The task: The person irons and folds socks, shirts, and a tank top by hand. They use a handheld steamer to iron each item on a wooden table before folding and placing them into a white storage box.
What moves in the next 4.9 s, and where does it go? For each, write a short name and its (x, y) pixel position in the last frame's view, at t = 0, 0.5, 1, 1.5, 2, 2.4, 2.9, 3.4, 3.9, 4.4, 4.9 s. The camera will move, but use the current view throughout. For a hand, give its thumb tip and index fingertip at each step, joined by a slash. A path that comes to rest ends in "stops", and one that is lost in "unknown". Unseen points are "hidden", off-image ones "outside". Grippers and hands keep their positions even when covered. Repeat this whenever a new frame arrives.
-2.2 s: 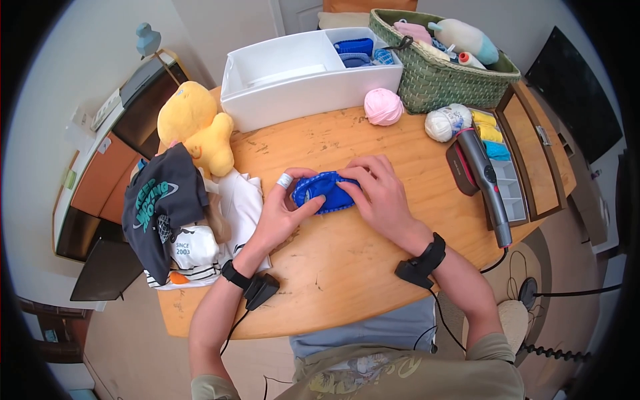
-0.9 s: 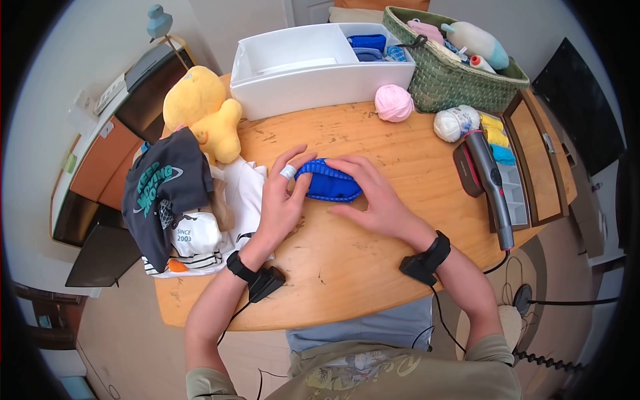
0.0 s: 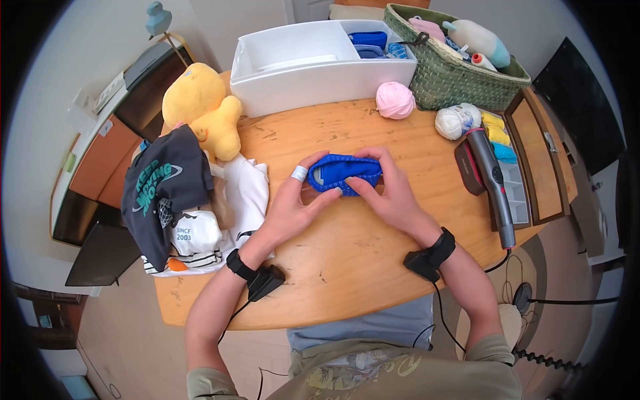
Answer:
blue striped sock bundle: (344, 173) (342, 185) (353, 173) (340, 175) (339, 173) (333, 181) (342, 170) (338, 170) (340, 169) (345, 167) (433, 44)
left hand: (337, 192)/(326, 155) (336, 189)/(337, 169) (325, 174)/(332, 159) (324, 172)/(321, 162) (331, 184)/(323, 156) (327, 200)/(326, 161) (329, 182)/(316, 147) (323, 180)/(315, 149) (322, 186)/(314, 148) (333, 188)/(325, 150) (328, 191)/(333, 185)
right hand: (347, 184)/(357, 156) (347, 185)/(349, 171) (372, 151)/(358, 159) (348, 175)/(344, 171) (350, 179)/(350, 158) (342, 199)/(343, 161) (349, 184)/(355, 159) (346, 186)/(346, 157) (343, 192)/(353, 150) (346, 185)/(355, 144) (426, 40)/(445, 37)

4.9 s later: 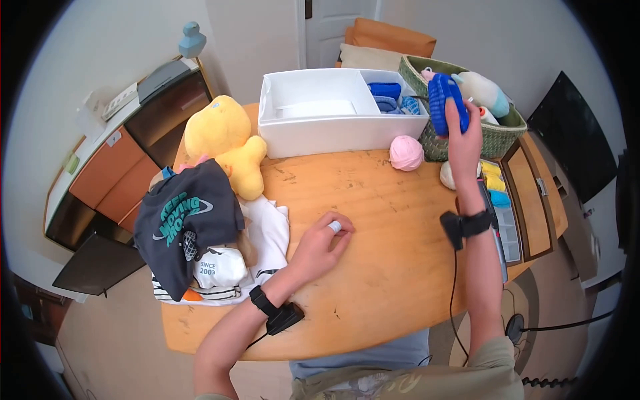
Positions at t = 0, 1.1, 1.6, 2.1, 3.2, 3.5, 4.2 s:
blue striped sock bundle: (446, 103) (390, 95) stops
dark gray printed T-shirt: (188, 218) (188, 218) (188, 218) (204, 208) (364, 308) (361, 287) (446, 324)
left hand: (346, 236)/(351, 231) (346, 236)/(349, 232) (336, 235)/(348, 232) (196, 190)/(192, 165) (410, 279)/(417, 265) (393, 301)/(386, 270) outside/(303, 393)
right hand: (444, 105)/(458, 99) (398, 102)/(402, 84) (375, 213)/(371, 215) (383, 212)/(378, 216) (437, 218)/(405, 201) (420, 279)/(421, 268) (575, 291)/(567, 269)

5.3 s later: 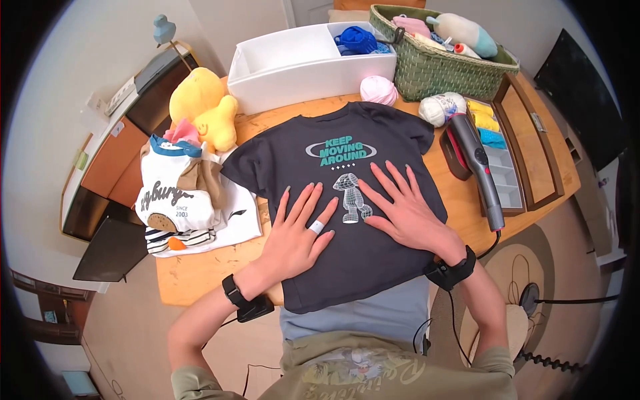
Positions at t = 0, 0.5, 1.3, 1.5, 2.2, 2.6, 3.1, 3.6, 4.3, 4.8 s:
pink yarn ball: (378, 91) (378, 91) (378, 91) (378, 91) (378, 91) (378, 91) (378, 91) (374, 89) (433, 45) hidden
left hand: (329, 235)/(335, 200) (332, 261)/(339, 222) (309, 169)/(301, 141) (309, 165)/(302, 137) (341, 184)/(347, 156) (342, 175)/(352, 150) (337, 155)/(343, 132) unknown
right hand: (368, 223)/(362, 185) (373, 245)/(369, 203) unknown

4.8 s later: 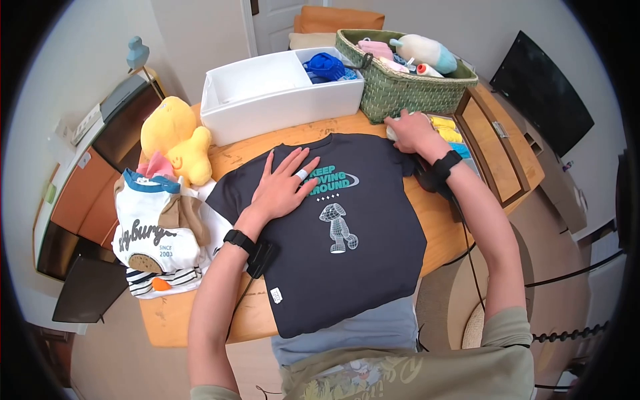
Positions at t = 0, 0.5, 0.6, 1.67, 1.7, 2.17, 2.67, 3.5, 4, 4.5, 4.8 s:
white yarn ball: (402, 130) (407, 117) (404, 116) (418, 59) stops
right hand: (399, 142)/(390, 123) (410, 120)/(409, 107) (404, 114)/(403, 105) (391, 140)/(388, 131) (392, 140)/(389, 131) (419, 157)/(423, 133) (446, 166)/(449, 148) (458, 180)/(460, 173) (471, 170)/(473, 167) (471, 159)/(473, 148) (439, 179)/(443, 146)

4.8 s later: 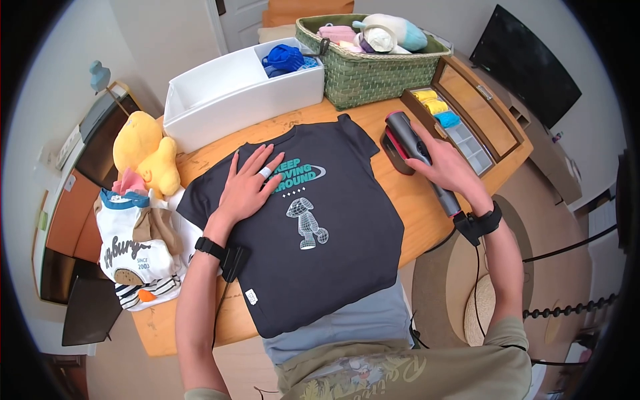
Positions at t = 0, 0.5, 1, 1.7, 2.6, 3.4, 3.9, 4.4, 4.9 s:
dark gray printed T-shirt: (305, 222) (305, 222) (305, 222) (324, 201) (324, 202) (323, 205) (323, 205) (324, 207) (325, 212)
gray and red handheld steamer: (418, 153) (435, 135) stops
right hand: (411, 162)/(413, 126) (429, 141)/(429, 110) (358, 137)/(368, 130) (385, 119)/(390, 107) unknown

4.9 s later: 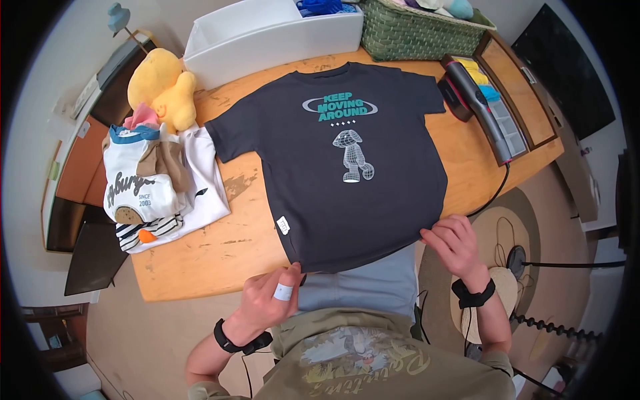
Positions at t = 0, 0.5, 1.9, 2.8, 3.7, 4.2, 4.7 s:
dark gray printed T-shirt: (351, 159) (353, 161) (353, 162) (353, 170) (352, 175) stops
left hand: (296, 273)/(295, 270) (297, 273)/(292, 278) (289, 272)/(285, 272) (286, 288)/(292, 284) (296, 296)/(293, 302) (302, 300)/(299, 306) (305, 303)/(303, 302)
right hand: (425, 241)/(427, 231) (427, 237)/(433, 230) (431, 239)/(430, 231) (453, 238)/(456, 232) (455, 246)/(459, 233) (325, 316)/(317, 304) (313, 308)/(303, 297)

